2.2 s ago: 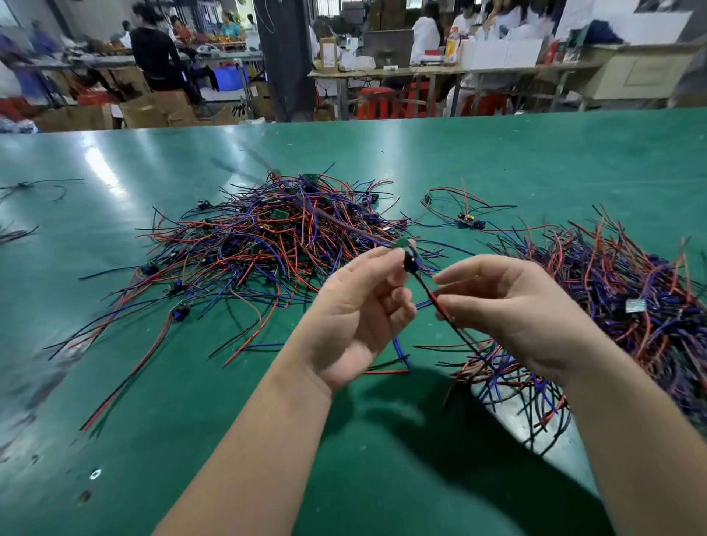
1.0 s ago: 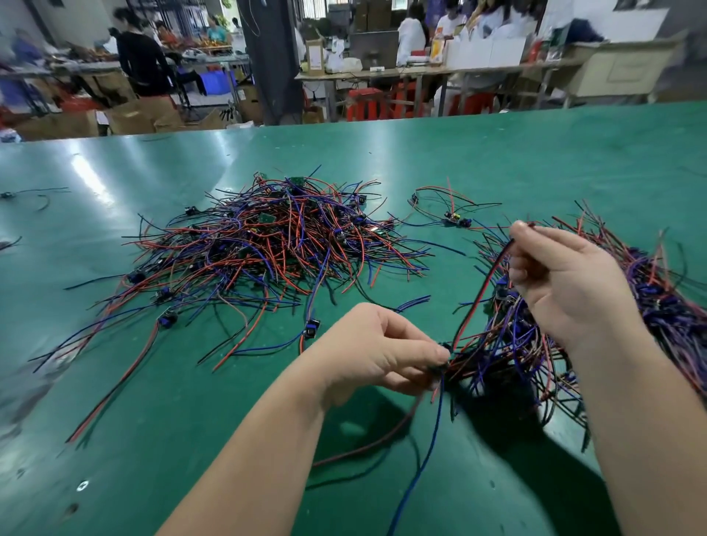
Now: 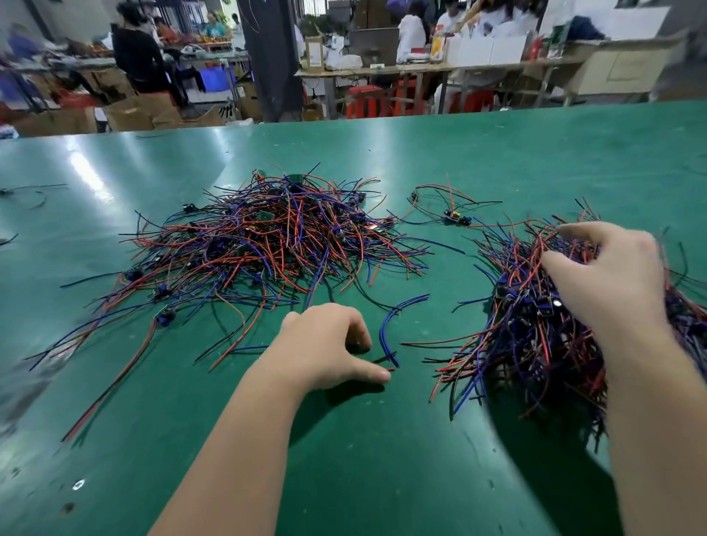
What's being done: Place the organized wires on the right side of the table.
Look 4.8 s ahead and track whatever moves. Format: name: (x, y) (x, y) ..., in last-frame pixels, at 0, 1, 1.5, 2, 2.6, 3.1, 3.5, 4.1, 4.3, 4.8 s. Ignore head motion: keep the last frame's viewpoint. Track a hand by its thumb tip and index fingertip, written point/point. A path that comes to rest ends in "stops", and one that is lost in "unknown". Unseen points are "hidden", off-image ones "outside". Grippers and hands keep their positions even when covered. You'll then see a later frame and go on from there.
small circuit module with red, black and blue wires: hidden (363, 318) (403, 259) (389, 258) (426, 299) (443, 369) (389, 258) (373, 253) (427, 282) (433, 309)
left hand: (396, 372)/(368, 345) (374, 252)/(359, 242) (369, 245)/(383, 276) (396, 278)/(385, 263) (426, 302)/(421, 310) (439, 362)/(467, 362) (392, 265)/(373, 262) (394, 262)/(377, 241) (433, 308)/(432, 260) (440, 321)/(436, 318)
right hand: (547, 253)/(552, 228) (373, 340)/(365, 307) (405, 279)/(413, 269) (423, 271)/(413, 261) (422, 278)/(422, 275) (536, 220)/(527, 231) (426, 328)/(408, 318) (428, 254)/(408, 280) (435, 262)/(421, 275) (428, 288)/(431, 293)

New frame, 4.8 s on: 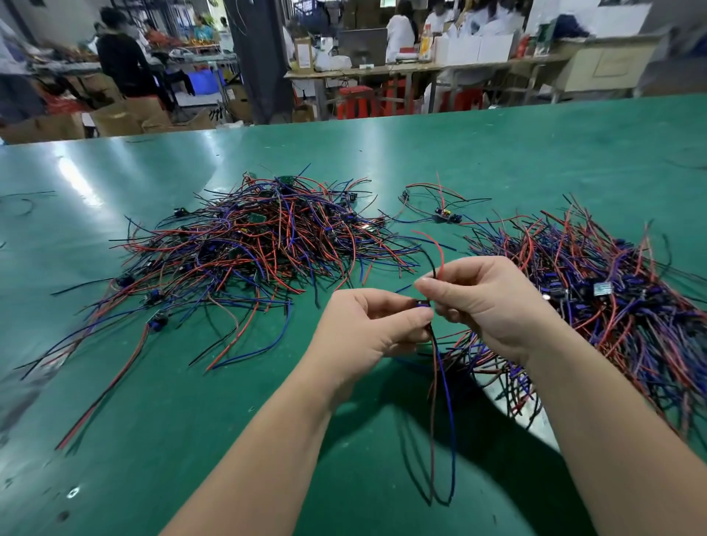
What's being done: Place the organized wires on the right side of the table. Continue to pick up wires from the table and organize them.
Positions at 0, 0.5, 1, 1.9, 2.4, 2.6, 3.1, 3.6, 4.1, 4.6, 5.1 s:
small circuit module with red, black and blue wires: (424, 306) (430, 358) (421, 348) hidden hidden hidden hidden hidden hidden hidden hidden
small circuit module with red, black and blue wires: hidden hidden hidden hidden (256, 223) (303, 228) (439, 257) (409, 289) (417, 308) (437, 367) (378, 268)
left hand: (431, 318)/(427, 314) (438, 370)/(426, 367) (426, 362)/(418, 356) (249, 314)/(252, 296) (260, 246)/(249, 223) (313, 247)/(293, 198) (413, 326)/(438, 287) (422, 304)/(409, 287) (429, 304)/(431, 315) (442, 376)/(460, 366) (410, 292)/(383, 272)
right hand: (419, 285)/(422, 290) (480, 242)/(488, 249) (505, 228)/(485, 248) (518, 254)/(537, 221) (484, 250)/(472, 228) (467, 256)/(451, 247) (444, 249)/(424, 236) (410, 271)/(420, 284) (415, 279)/(406, 282) (463, 245)/(471, 242) (420, 310)/(412, 301)

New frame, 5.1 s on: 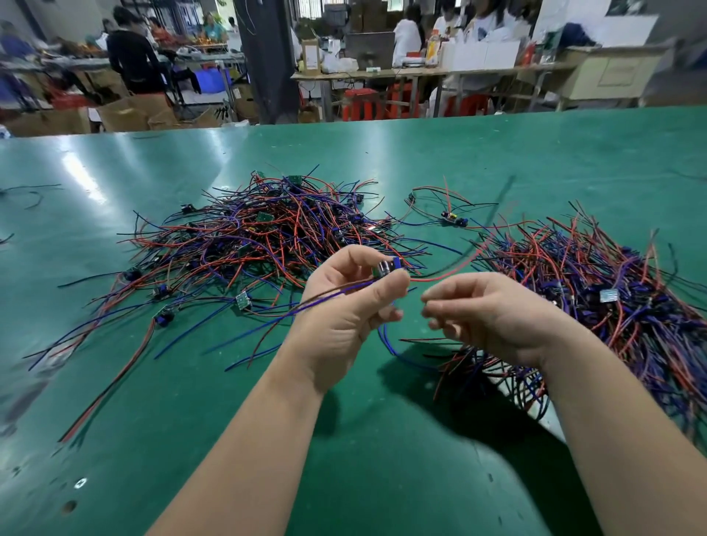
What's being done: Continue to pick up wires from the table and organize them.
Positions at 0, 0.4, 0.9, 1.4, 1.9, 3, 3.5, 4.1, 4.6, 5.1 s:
small circuit module with red, black and blue wires: (390, 267) (448, 289) (439, 324) (420, 304) (440, 281) hidden hidden hidden hidden hidden
small circuit module with red, black and blue wires: (243, 301) (243, 301) (243, 301) (243, 301) (243, 301) (249, 267) (291, 224) (434, 296) (426, 301) (449, 342)
left hand: (422, 292)/(395, 271) (430, 313)/(443, 294) (443, 322)/(444, 320) (423, 289)/(430, 300) (431, 297)/(444, 289) (262, 261)/(253, 252) (283, 221)/(302, 213) (427, 281)/(432, 297) (431, 308)/(424, 307) (450, 352)/(446, 346)
right hand: (429, 311)/(421, 302) (446, 265)/(435, 263) (445, 260)/(449, 274) (515, 235)/(515, 240) (426, 269)/(427, 263) (476, 259)/(466, 257) (437, 285)/(426, 283) (425, 266)/(429, 262) (412, 281)/(423, 280) (481, 245)/(484, 241)

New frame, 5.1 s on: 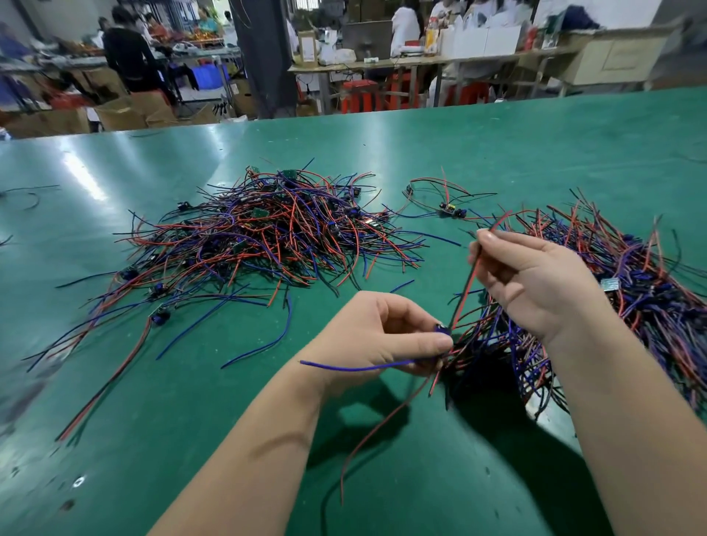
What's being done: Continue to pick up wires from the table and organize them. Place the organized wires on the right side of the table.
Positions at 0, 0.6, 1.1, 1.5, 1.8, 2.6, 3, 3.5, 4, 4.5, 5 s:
small circuit module with red, black and blue wires: (442, 336) (439, 340) (395, 264) (391, 256) (424, 267) (448, 339) (428, 346) (390, 296) (507, 275) hidden hidden
loose blue wire: (191, 326) (191, 326) (191, 326) (191, 326) (191, 326) (191, 326) (191, 326) (191, 326) (191, 326) (276, 305) (366, 283)
left hand: (445, 346)/(441, 340) (446, 326)/(470, 315) (399, 261)/(386, 254) (391, 256)/(389, 253) (432, 285)/(422, 265) (454, 340)/(450, 334) (440, 348)/(436, 344) (403, 279)/(394, 286) (259, 287)/(258, 271) (245, 262)/(243, 252) (332, 244)/(342, 207)
right hand: (477, 236)/(480, 232) (520, 213)/(490, 227) (407, 281)/(402, 260) (398, 287)/(397, 249) (434, 245)/(424, 244) (499, 223)/(508, 223) (496, 221)/(512, 226) (426, 260)/(435, 245) (511, 271)/(507, 254) (488, 258)/(481, 243) (404, 285)/(396, 270)

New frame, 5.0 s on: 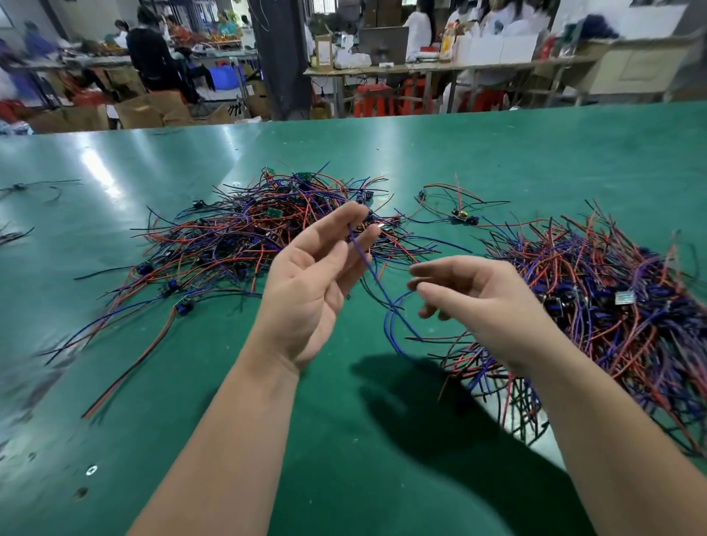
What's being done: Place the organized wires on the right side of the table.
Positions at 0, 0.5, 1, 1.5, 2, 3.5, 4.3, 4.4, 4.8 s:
loose blue wire: (381, 287) (393, 290) (435, 241) hidden hidden hidden hidden hidden hidden
small circuit module with red, black and blue wires: hidden hidden hidden hidden (424, 267) (421, 270) (468, 175) (476, 117) (442, 192)
small circuit module with red, black and blue wires: hidden hidden hidden hidden hidden (389, 272) (437, 201) (451, 152) (456, 178)
left hand: (346, 247)/(358, 211) (360, 266)/(374, 223) (270, 297)/(262, 276) (288, 233)/(291, 213) (427, 296)/(423, 231) (396, 279)/(389, 264) (355, 262)/(371, 258) (334, 263)/(348, 252) (352, 256)/(372, 260)
right hand: (416, 290)/(408, 275) (414, 319)/(381, 302) (455, 245)/(422, 230) (421, 287)/(406, 259) (426, 264)/(406, 253) (431, 272)/(418, 262) (460, 158)/(449, 158) (472, 107)/(463, 106) (438, 185)/(424, 190)

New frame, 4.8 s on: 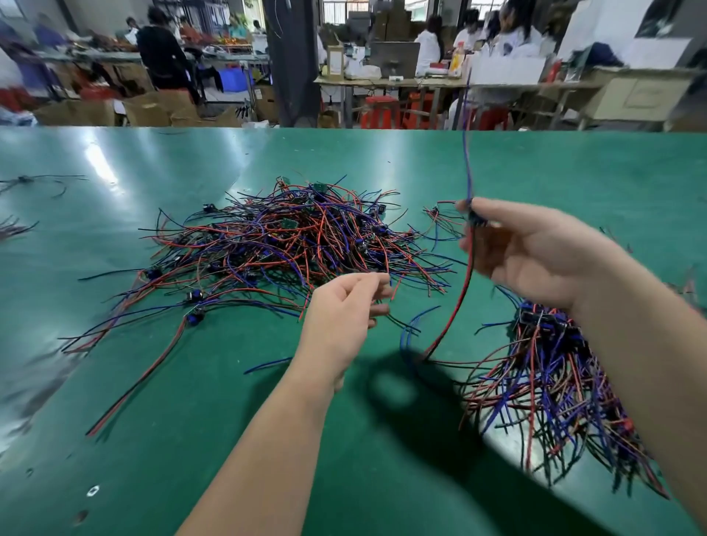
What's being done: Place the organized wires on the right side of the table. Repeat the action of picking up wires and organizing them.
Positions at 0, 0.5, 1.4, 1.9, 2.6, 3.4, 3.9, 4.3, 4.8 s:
small circuit module with red, black and blue wires: (475, 217) (456, 321) (473, 313) (500, 294) (486, 409) (446, 331) hidden hidden hidden
small circuit module with red, black and blue wires: (479, 200) (483, 235) stops
left hand: (374, 275)/(395, 280) (463, 335)/(465, 330) (480, 337)/(478, 325) (489, 354)/(501, 328) (511, 431)/(491, 423) (453, 316)/(450, 339) (323, 316)/(310, 292) (319, 308)/(306, 272) (352, 256)/(347, 223)
right hand: (472, 209)/(456, 213) (461, 305)/(444, 315) (502, 292)/(498, 288) (512, 279)/(492, 290) (553, 267)/(539, 282) (441, 338)/(438, 308) (558, 306)/(566, 282) (520, 305)/(511, 282) (505, 294)/(493, 288)

